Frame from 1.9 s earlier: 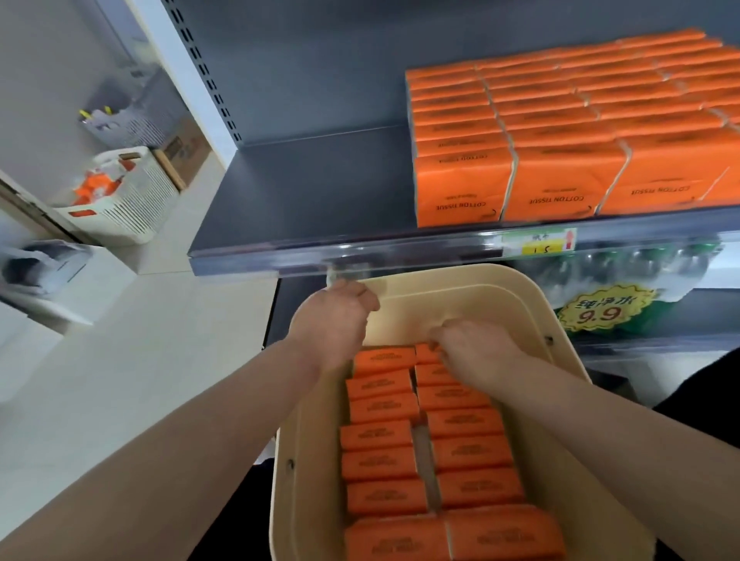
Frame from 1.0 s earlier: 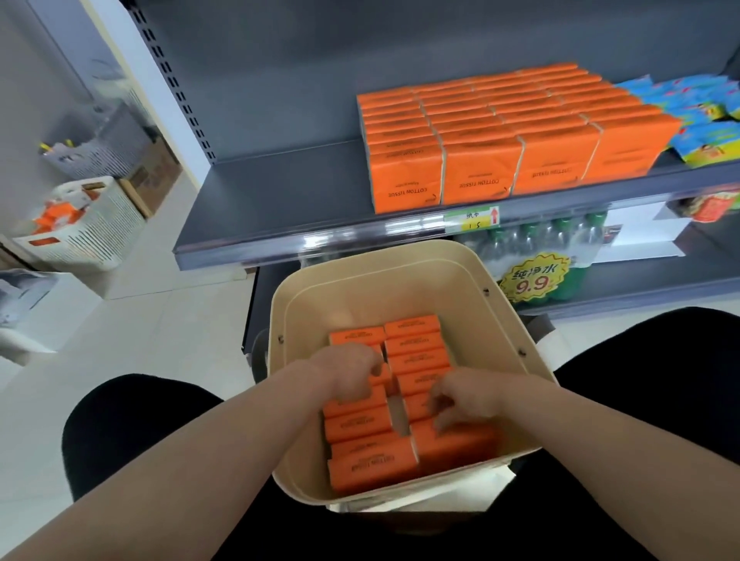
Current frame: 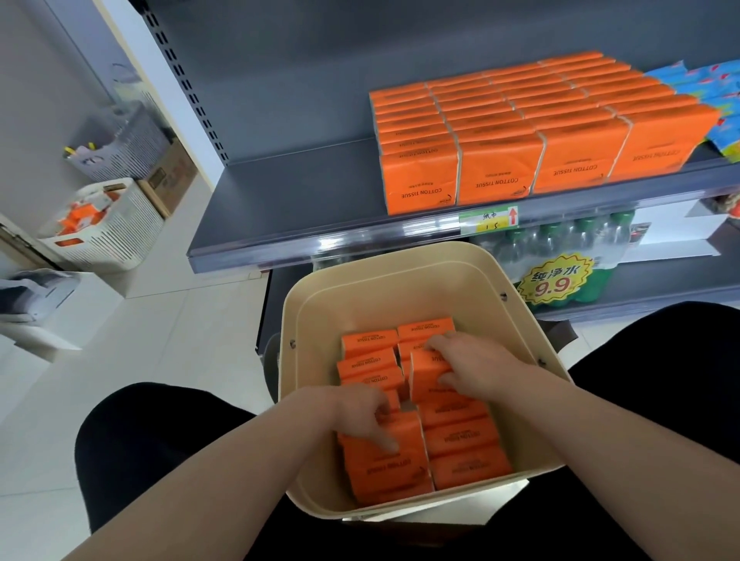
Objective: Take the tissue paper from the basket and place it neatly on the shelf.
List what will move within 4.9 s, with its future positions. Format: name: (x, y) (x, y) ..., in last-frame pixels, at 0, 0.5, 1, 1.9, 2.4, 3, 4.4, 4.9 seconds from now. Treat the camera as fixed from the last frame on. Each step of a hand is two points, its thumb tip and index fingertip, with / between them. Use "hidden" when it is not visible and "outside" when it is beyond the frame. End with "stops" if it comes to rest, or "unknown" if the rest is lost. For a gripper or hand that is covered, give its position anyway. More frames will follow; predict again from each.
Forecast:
orange tissue pack: (387, 455) (357, 332) (317, 155) (348, 112) (341, 103) stops
orange tissue pack: (438, 376) (435, 298) (414, 111) (410, 94) (379, 77) (335, 149) (348, 132) (348, 132)
left hand: (398, 443)/(390, 412) (351, 328)/(350, 300) (297, 160)/(293, 138) (326, 109)/(331, 94) (298, 105)/(301, 82) (298, 138)/(284, 112) (328, 122)/(309, 93) (365, 280)/(361, 250)
right hand: (435, 375)/(423, 341) (439, 296)/(430, 256) (424, 102)/(413, 61) (426, 78)/(395, 39) (392, 61)/(360, 21) (334, 132)/(312, 105) (380, 118)/(387, 116) (404, 285)/(399, 275)

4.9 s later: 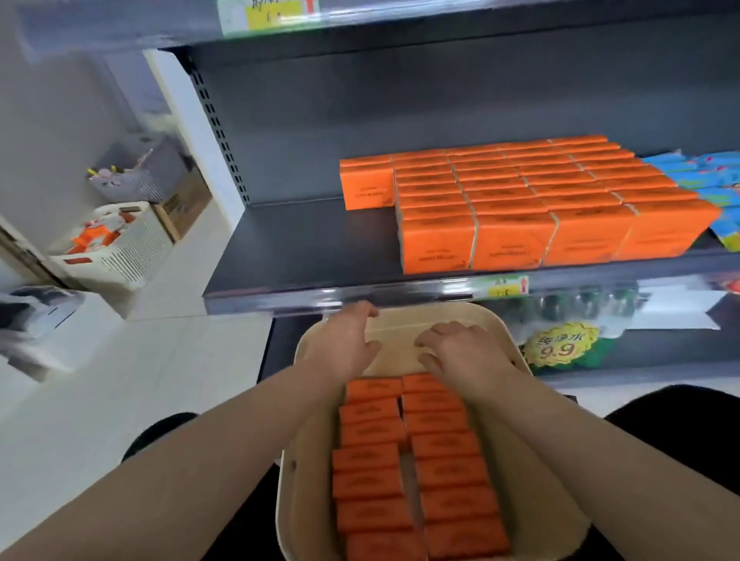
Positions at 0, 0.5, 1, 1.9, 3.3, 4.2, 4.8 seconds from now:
orange tissue pack: (372, 431) (372, 431) (375, 426) (377, 431) (377, 456) (375, 307) (359, 223)
orange tissue pack: (437, 421) (437, 421) (423, 419) (434, 438) (442, 440) (460, 306) (451, 272)
left hand: (379, 339)/(377, 308) (369, 441)/(377, 425) (360, 432)/(368, 418) (363, 431)/(367, 418) (378, 446)/(365, 409) (350, 301)/(356, 279) (341, 213)/(347, 197)
right hand: (418, 349)/(413, 336) (449, 428)/(438, 425) (435, 408)/(430, 405) (434, 450)/(436, 411) (454, 445)/(441, 418) (483, 299)/(455, 271) (458, 267)/(443, 234)

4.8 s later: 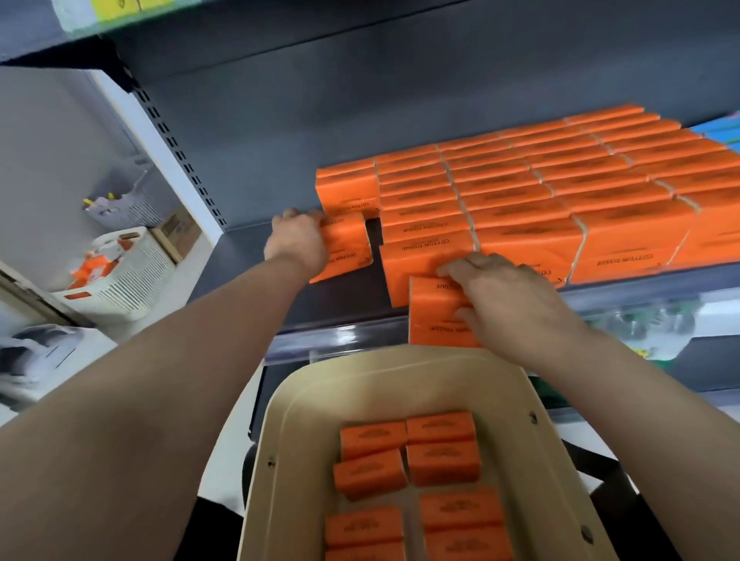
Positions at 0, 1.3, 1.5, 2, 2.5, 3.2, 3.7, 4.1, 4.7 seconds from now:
orange tissue pack: (340, 245) (346, 190) stops
orange tissue pack: (445, 312) (438, 345) (402, 338) (347, 235) (358, 219) (352, 215) stops
left hand: (313, 238)/(321, 218) (295, 284)/(301, 263) (285, 328)/(288, 301) (256, 301)/(260, 282) (263, 282)/(263, 264) (328, 377)/(338, 350) (364, 509)/(377, 484) (365, 496)/(376, 478) (358, 500)/(366, 481)
right hand: (455, 305)/(432, 263) (437, 350)/(413, 306) (395, 349)/(373, 305) (335, 232)/(316, 207) (348, 205)/(332, 187) (411, 366)/(388, 336) (464, 491)/(448, 471) (443, 489)/(443, 473) (449, 488)/(440, 470)

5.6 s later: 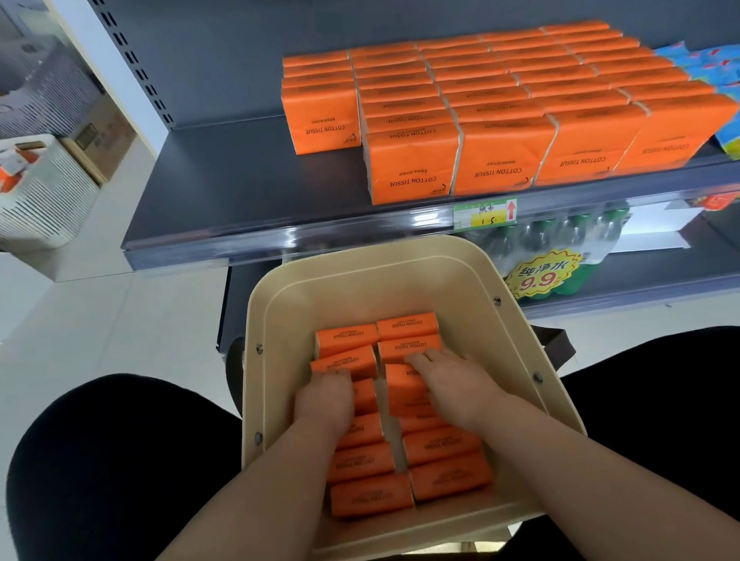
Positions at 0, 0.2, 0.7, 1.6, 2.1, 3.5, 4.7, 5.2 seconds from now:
orange tissue pack: (355, 397) (355, 398) (358, 368) (320, 177) (328, 140) (319, 108) stops
orange tissue pack: (414, 387) (415, 388) (412, 366) (417, 211) (417, 215) (315, 143) (326, 137) (326, 137)
left hand: (349, 387)/(346, 376) (353, 397)/(345, 379) (337, 375)/(340, 356) (289, 167)/(294, 142) (298, 135)/(292, 95) (238, 200)/(237, 175) (346, 355)/(358, 338) (348, 391)/(354, 376)
right hand: (429, 385)/(403, 349) (429, 385)/(403, 350) (430, 360)/(406, 333) (437, 207)/(417, 163) (433, 207)/(413, 161) (322, 133)/(298, 100) (424, 350)/(409, 332) (423, 414)/(411, 385)

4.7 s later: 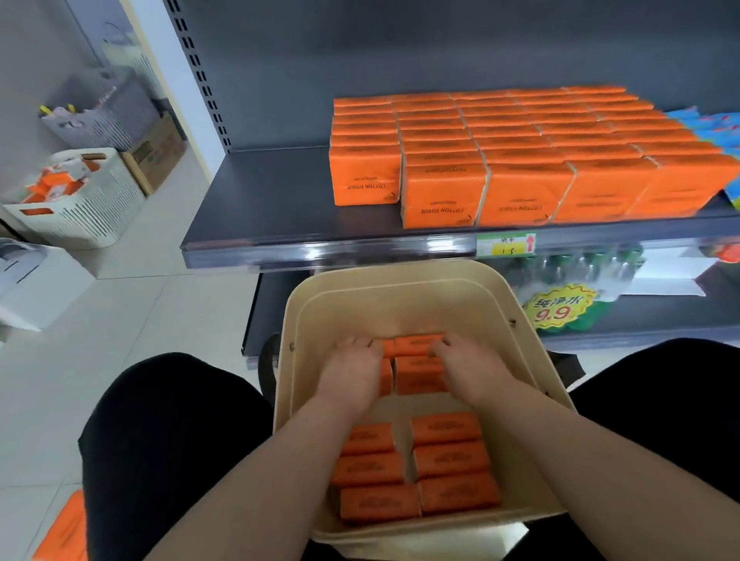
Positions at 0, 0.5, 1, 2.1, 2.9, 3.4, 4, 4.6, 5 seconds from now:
orange tissue pack: (368, 438) (368, 438) (371, 439) (383, 339) (360, 199) (370, 188) (359, 168) stops
orange tissue pack: (445, 428) (437, 430) (428, 405) (443, 319) (439, 258) (435, 264) (394, 260) (362, 202) (362, 203)
left hand: (368, 362)/(381, 349) (366, 399)/(372, 386) (360, 411)/(368, 401) (366, 343)/(365, 321) (342, 194)/(351, 161) (359, 189)/(351, 152) (304, 261)/(311, 248) (300, 259)/(309, 245) (316, 260)/(326, 245)
right hand: (442, 365)/(428, 347) (436, 430)/(425, 401) (440, 394)/(424, 375) (468, 321)/(446, 296) (453, 253)/(441, 218) (446, 257)/(433, 221) (412, 255)/(391, 222) (381, 186)/(355, 161) (389, 189)/(361, 154)

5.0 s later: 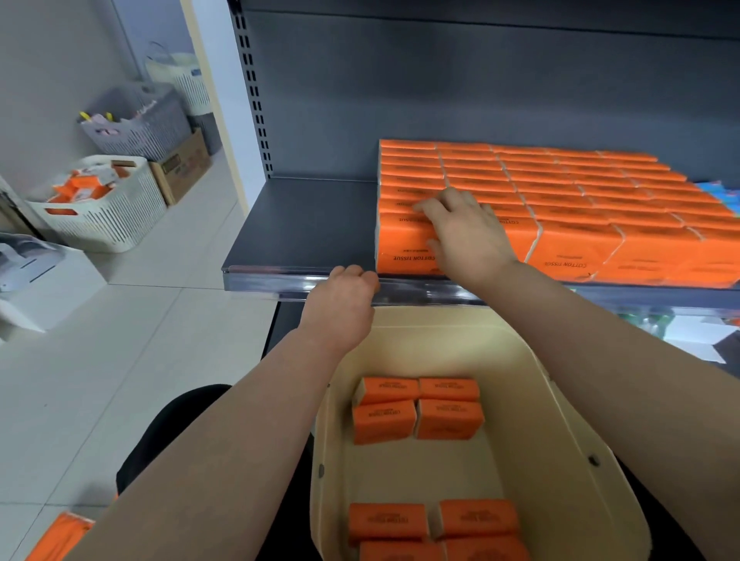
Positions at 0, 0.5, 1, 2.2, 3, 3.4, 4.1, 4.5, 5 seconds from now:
orange tissue pack: (388, 520) (388, 520) (388, 520) (394, 503) (427, 362) (370, 228) (333, 188) (357, 156) (352, 153)
orange tissue pack: (478, 517) (478, 517) (478, 517) (461, 451) (506, 353) (506, 218) (432, 143) (433, 140) (411, 119)
left hand: (362, 297)/(372, 282) (396, 400)/(403, 385) (393, 455)/(400, 441) (389, 489)/(390, 467) (402, 362)/(402, 344) (340, 224)/(334, 201) (312, 178)/(316, 165) (336, 145)/(345, 132) (308, 138)/(317, 118)
right hand: (443, 236)/(420, 199) (473, 416)/(454, 397) (475, 522)/(455, 477) (477, 447)/(460, 418) (528, 356)/(508, 317) (532, 221)/(517, 173) (454, 138)/(436, 108) (448, 141)/(439, 107) (430, 115)/(411, 81)

